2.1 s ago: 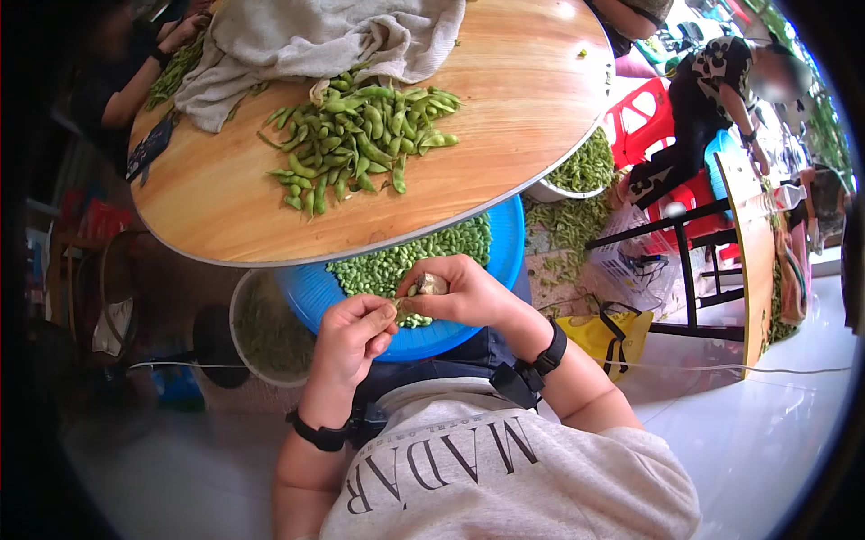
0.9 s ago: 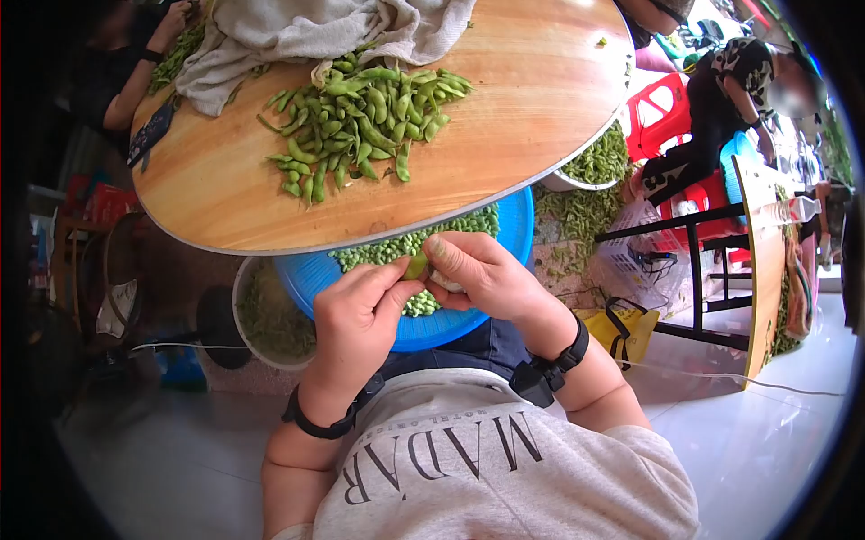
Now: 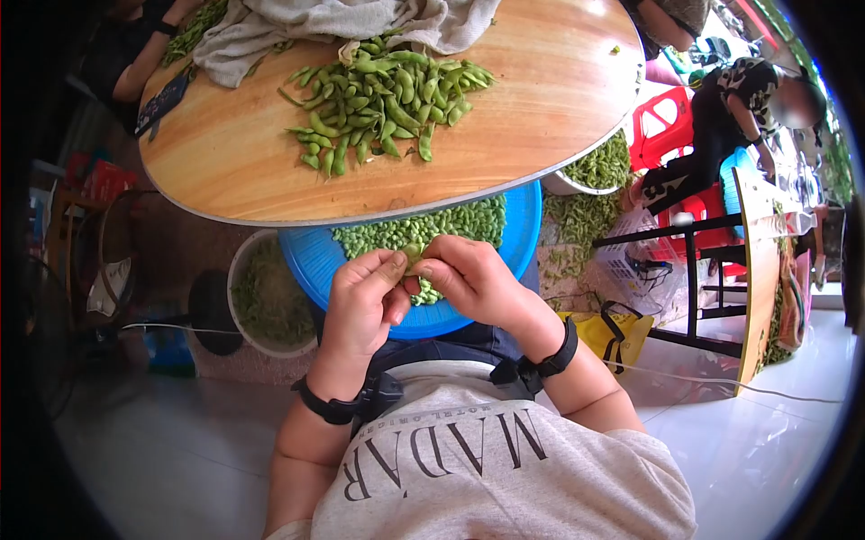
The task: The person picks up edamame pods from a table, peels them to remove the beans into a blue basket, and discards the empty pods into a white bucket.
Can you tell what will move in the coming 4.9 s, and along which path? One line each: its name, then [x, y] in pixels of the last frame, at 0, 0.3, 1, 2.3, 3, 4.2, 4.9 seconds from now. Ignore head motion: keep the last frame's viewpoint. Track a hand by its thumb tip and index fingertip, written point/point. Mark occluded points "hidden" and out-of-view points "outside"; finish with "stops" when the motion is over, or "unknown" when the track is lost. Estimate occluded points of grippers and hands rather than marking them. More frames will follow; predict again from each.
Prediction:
green edamame pod: [411, 258] [414, 264] [415, 284] [424, 280] [419, 292] hidden hidden
green edamame pod: hidden hidden hidden hidden hidden [456, 200] [428, 247]
left hand: [397, 253]/[412, 264] [407, 271]/[415, 274] [412, 281]/[413, 289] [427, 284]/[430, 283] [415, 303]/[424, 307] [460, 212]/[467, 192] [424, 261]/[426, 248]
right hand: [418, 268]/[430, 268] [426, 271]/[428, 250] [431, 286]/[427, 267] [429, 266]/[432, 266] [426, 306]/[424, 290] [478, 209]/[474, 218] [437, 221]/[434, 249]

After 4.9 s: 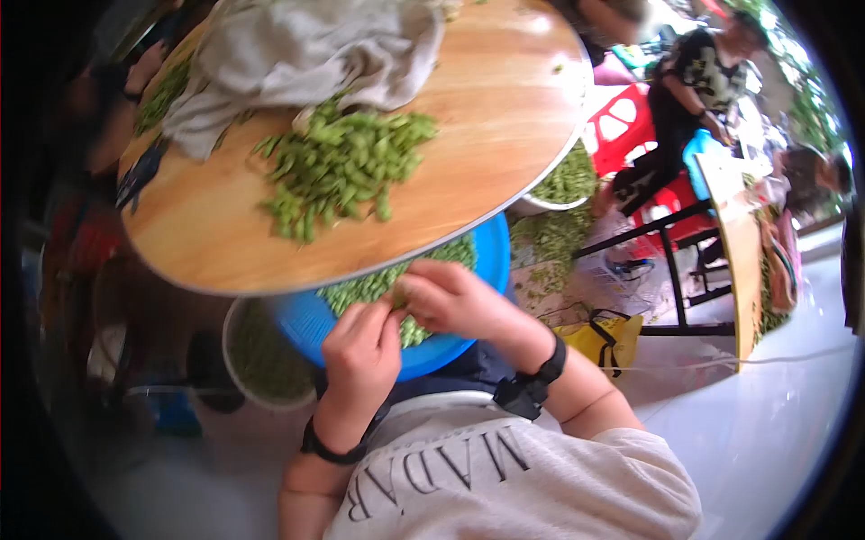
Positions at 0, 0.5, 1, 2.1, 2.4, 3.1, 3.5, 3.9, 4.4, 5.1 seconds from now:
green edamame pod: [396, 300] [397, 299] [391, 319] [281, 351] hidden hidden hidden hidden hidden hidden
green edamame pod: hidden hidden hidden hidden hidden [415, 259] [412, 290] [407, 304] [399, 308] [405, 329]
left hand: [395, 313]/[395, 301] [384, 298]/[392, 302] [379, 320]/[388, 325] [276, 364]/[274, 346] [294, 346]/[290, 332] [416, 271]/[428, 257] [406, 305]/[403, 296] [406, 317]/[400, 307] [405, 317]/[396, 311] [398, 323]/[400, 325]
right hand: [399, 276]/[402, 301] [402, 300]/[414, 304] [402, 334]/[402, 314] [439, 302]/[439, 299] [442, 106]/[443, 104] [428, 260]/[425, 253] [434, 261]/[419, 300] [413, 281]/[415, 314] [409, 288]/[409, 311] [419, 335]/[437, 322]

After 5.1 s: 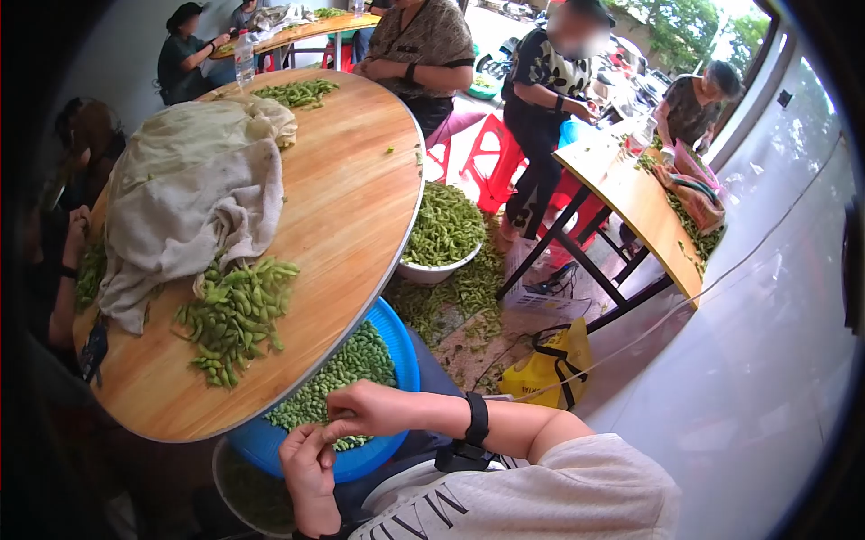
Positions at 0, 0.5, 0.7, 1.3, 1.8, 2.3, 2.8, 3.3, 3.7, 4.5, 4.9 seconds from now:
green edamame pod: [324, 429] [278, 457] hidden hidden hidden hidden hidden hidden hidden hidden hidden
green edamame pod: hidden hidden hidden [290, 292] [290, 346] [290, 382] [287, 396] [286, 397] [303, 410] [319, 401] [321, 408]
left hand: [320, 426]/[323, 427] [286, 455]/[280, 451] [251, 479]/[230, 467] [294, 356]/[279, 339] [297, 357]/[286, 349] [297, 393]/[289, 385] [294, 404]/[286, 397] [279, 404]/[284, 401] [301, 412]/[307, 413] [327, 409]/[321, 406] [328, 418]/[320, 417]
right hand: [332, 431]/[346, 416] [335, 399]/[332, 396] [296, 273]/[299, 268] [296, 289]/[301, 291] [296, 342]/[298, 345] [291, 356]/[304, 385] [282, 376]/[302, 398] [296, 396]/[304, 402] [315, 423]/[311, 405] [325, 372]/[336, 392] [313, 390]/[331, 409]

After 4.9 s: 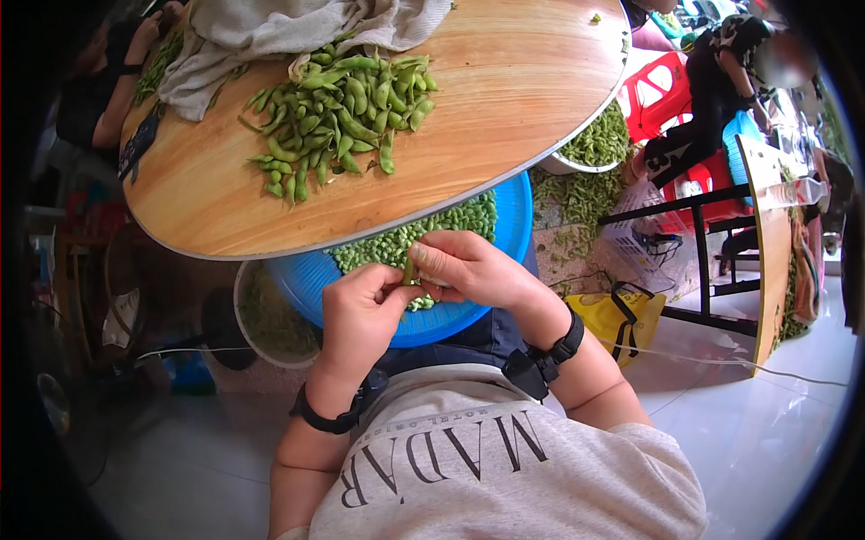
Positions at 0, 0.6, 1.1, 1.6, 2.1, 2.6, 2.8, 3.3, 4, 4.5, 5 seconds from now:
green edamame pod: [409, 273] [409, 280] [408, 295] [413, 305] [408, 262] [414, 285] [404, 285] [396, 295] [401, 300] [410, 294] [411, 299]
left hand: [411, 286]/[401, 282] [413, 290]/[402, 288] [392, 275]/[401, 286] [409, 276]/[411, 282] [393, 254]/[397, 253] [411, 275]/[419, 278] [408, 291]/[412, 277] [402, 301]/[401, 285] [412, 304]/[406, 289] [411, 292]/[418, 289] [421, 293]/[425, 303]
right hand: [414, 247]/[423, 279] [412, 260]/[419, 279] [426, 272]/[427, 285] [427, 285]/[422, 272] [446, 270]/[438, 255] [435, 286]/[430, 276] [431, 293]/[427, 283] [421, 265]/[416, 306] [415, 275]/[417, 299] [424, 285]/[432, 298] [431, 312]/[450, 295]

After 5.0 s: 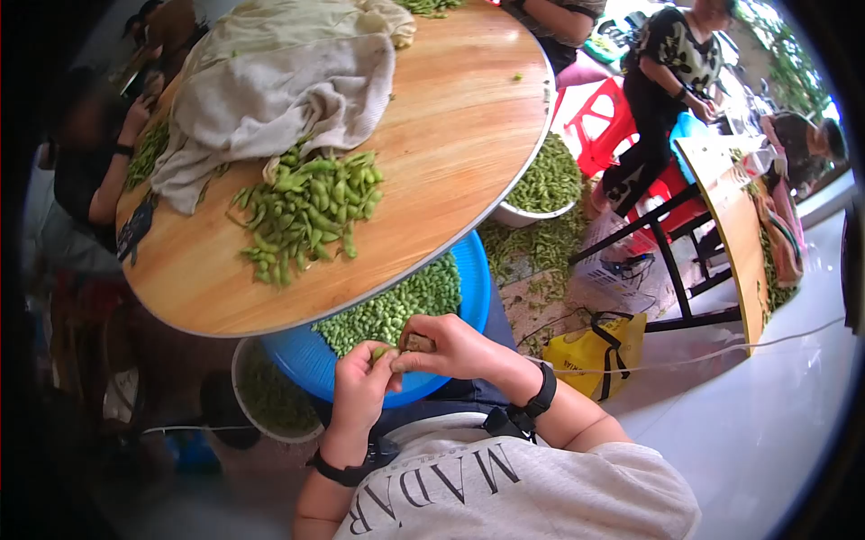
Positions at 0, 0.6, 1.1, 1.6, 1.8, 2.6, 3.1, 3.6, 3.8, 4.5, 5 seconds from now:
green edamame pod: hidden [374, 196] [386, 305] [380, 336] [375, 343] [371, 344] [374, 346] [382, 337] [386, 335] hidden hidden
green edamame pod: hidden hidden [384, 178] [384, 178] [384, 178] [384, 178] [384, 178] [384, 178] [384, 178] [397, 194] [365, 351]
left hand: [391, 350]/[396, 357] [254, 383]/[243, 371] [377, 315]/[384, 306] [380, 351]/[371, 341] [376, 353]/[368, 346] [359, 344]/[367, 348] [366, 337]/[368, 348] [372, 326]/[377, 339] [377, 326]/[381, 335] [247, 399]/[243, 392] [368, 363]/[366, 343]
right hand: [401, 363]/[416, 349] [383, 207]/[396, 194] [400, 309]/[394, 292] [383, 318]/[393, 349] [376, 324]/[387, 353] [374, 342]/[385, 352] [378, 354]/[387, 339] [384, 339]/[389, 342] [393, 323]/[394, 325] [397, 198]/[409, 193] [375, 342]/[384, 358]

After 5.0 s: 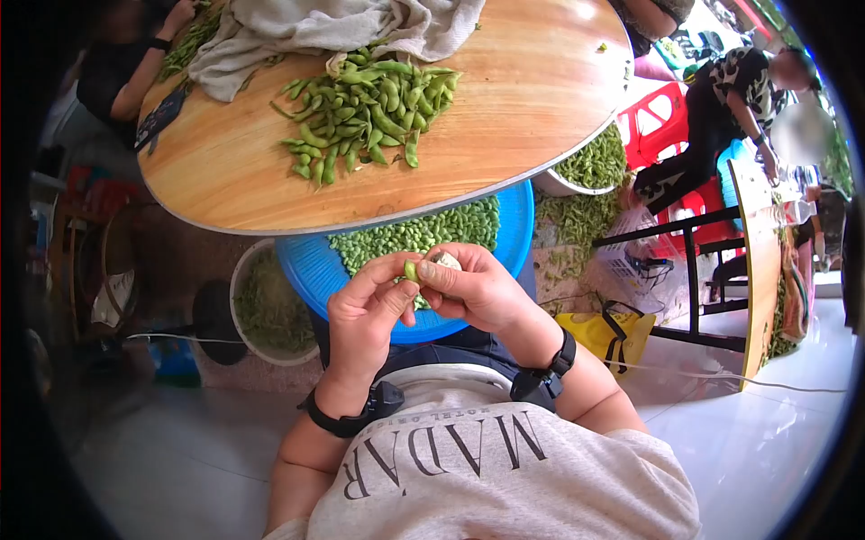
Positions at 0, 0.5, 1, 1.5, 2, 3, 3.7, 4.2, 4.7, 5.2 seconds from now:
green edamame pod: [411, 271] [403, 298] [390, 320] [400, 301] [418, 270] hidden hidden hidden hidden hidden
green edamame pod: hidden hidden hidden hidden hidden [479, 219] [442, 254] [437, 254] [428, 265] [425, 268]
left hand: [412, 286]/[414, 262] [397, 309]/[397, 296] [386, 324]/[385, 319] [386, 284]/[392, 293] [403, 269]/[408, 272] [464, 236]/[478, 193] [432, 269]/[429, 255] [435, 271]/[428, 261] [422, 253]/[428, 260] [415, 255]/[422, 261]
right hand: [428, 262]/[431, 284] [419, 273]/[419, 312] [389, 304]/[402, 330] [405, 306]/[424, 305] [443, 275]/[436, 261] [494, 225]/[487, 212] [460, 233]/[455, 274] [451, 238]/[449, 271] [436, 262]/[448, 271] [437, 271]/[441, 275]

